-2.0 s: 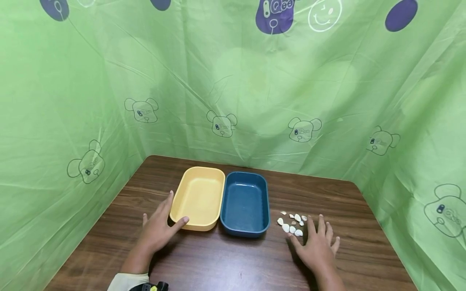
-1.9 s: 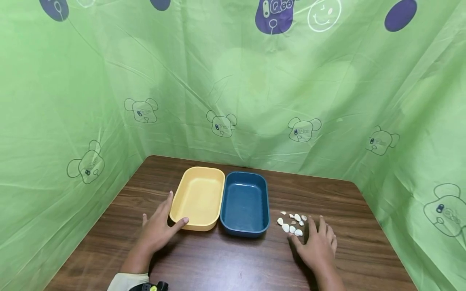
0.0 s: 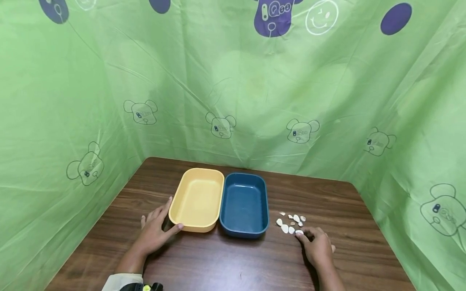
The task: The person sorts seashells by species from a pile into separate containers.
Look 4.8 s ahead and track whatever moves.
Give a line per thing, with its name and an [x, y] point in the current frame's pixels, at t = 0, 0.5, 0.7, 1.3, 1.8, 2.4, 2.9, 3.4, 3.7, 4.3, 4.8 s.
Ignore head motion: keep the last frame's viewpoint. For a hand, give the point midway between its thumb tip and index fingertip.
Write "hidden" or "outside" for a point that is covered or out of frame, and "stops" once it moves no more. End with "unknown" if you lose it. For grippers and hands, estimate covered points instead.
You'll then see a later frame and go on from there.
white seashell: [299, 232] [300, 231] [301, 230] [302, 219] [289, 204] [268, 197] [260, 197] [259, 220] stops
right hand: [300, 236] [301, 235] [301, 232] [302, 220] [288, 206] [268, 199] [260, 194] [266, 196] [274, 202] [289, 213] [295, 222]

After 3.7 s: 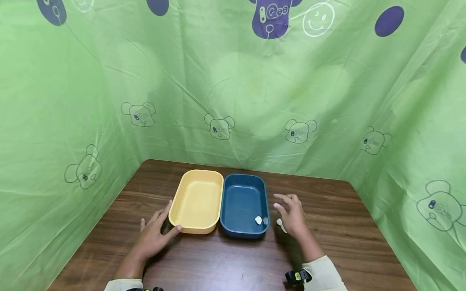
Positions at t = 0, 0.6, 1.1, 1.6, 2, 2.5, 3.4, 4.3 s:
right hand: [274, 202] [289, 213] [295, 221] [295, 226] [294, 229] [293, 233] stops

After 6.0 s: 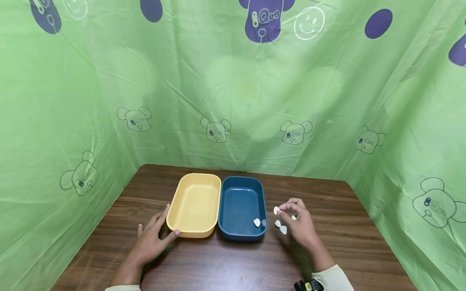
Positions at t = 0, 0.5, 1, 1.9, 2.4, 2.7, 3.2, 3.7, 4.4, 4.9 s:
white seashell: [277, 210] [266, 206] [256, 218] stops
right hand: [277, 212] [266, 208] [268, 207] [284, 206] [292, 210] [295, 213] [297, 216] [295, 219] stops

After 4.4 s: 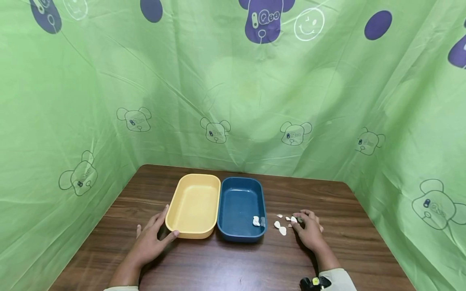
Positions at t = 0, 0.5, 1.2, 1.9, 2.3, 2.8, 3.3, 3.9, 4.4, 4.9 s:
white seashell: [293, 219] [294, 218] [294, 215] [289, 202] [279, 196] [265, 196] [258, 196] [250, 213] stops
right hand: [293, 221] [293, 221] [295, 218] [288, 205] [279, 200] [264, 199] [257, 197] [262, 196] [271, 199] [279, 205]

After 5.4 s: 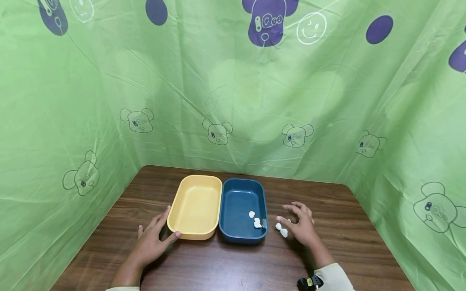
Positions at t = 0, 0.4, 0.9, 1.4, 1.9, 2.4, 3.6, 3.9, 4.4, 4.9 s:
white seashell: [278, 226] [278, 226] [278, 226] [278, 226] [278, 226] [279, 224] [283, 210] [277, 206] [266, 205] [258, 207]
right hand: [281, 214] [280, 223] [278, 226] [277, 230] [277, 231] [278, 229] [282, 214] [276, 210] [264, 208] [256, 210]

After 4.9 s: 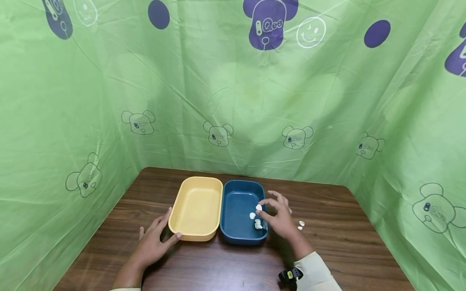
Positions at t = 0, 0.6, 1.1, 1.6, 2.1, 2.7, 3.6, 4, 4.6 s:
white seashell: [258, 208] [252, 220] stops
right hand: [256, 211] [254, 209] [258, 209] [265, 210] [271, 214] [284, 219] [288, 229] [286, 231] [283, 235]

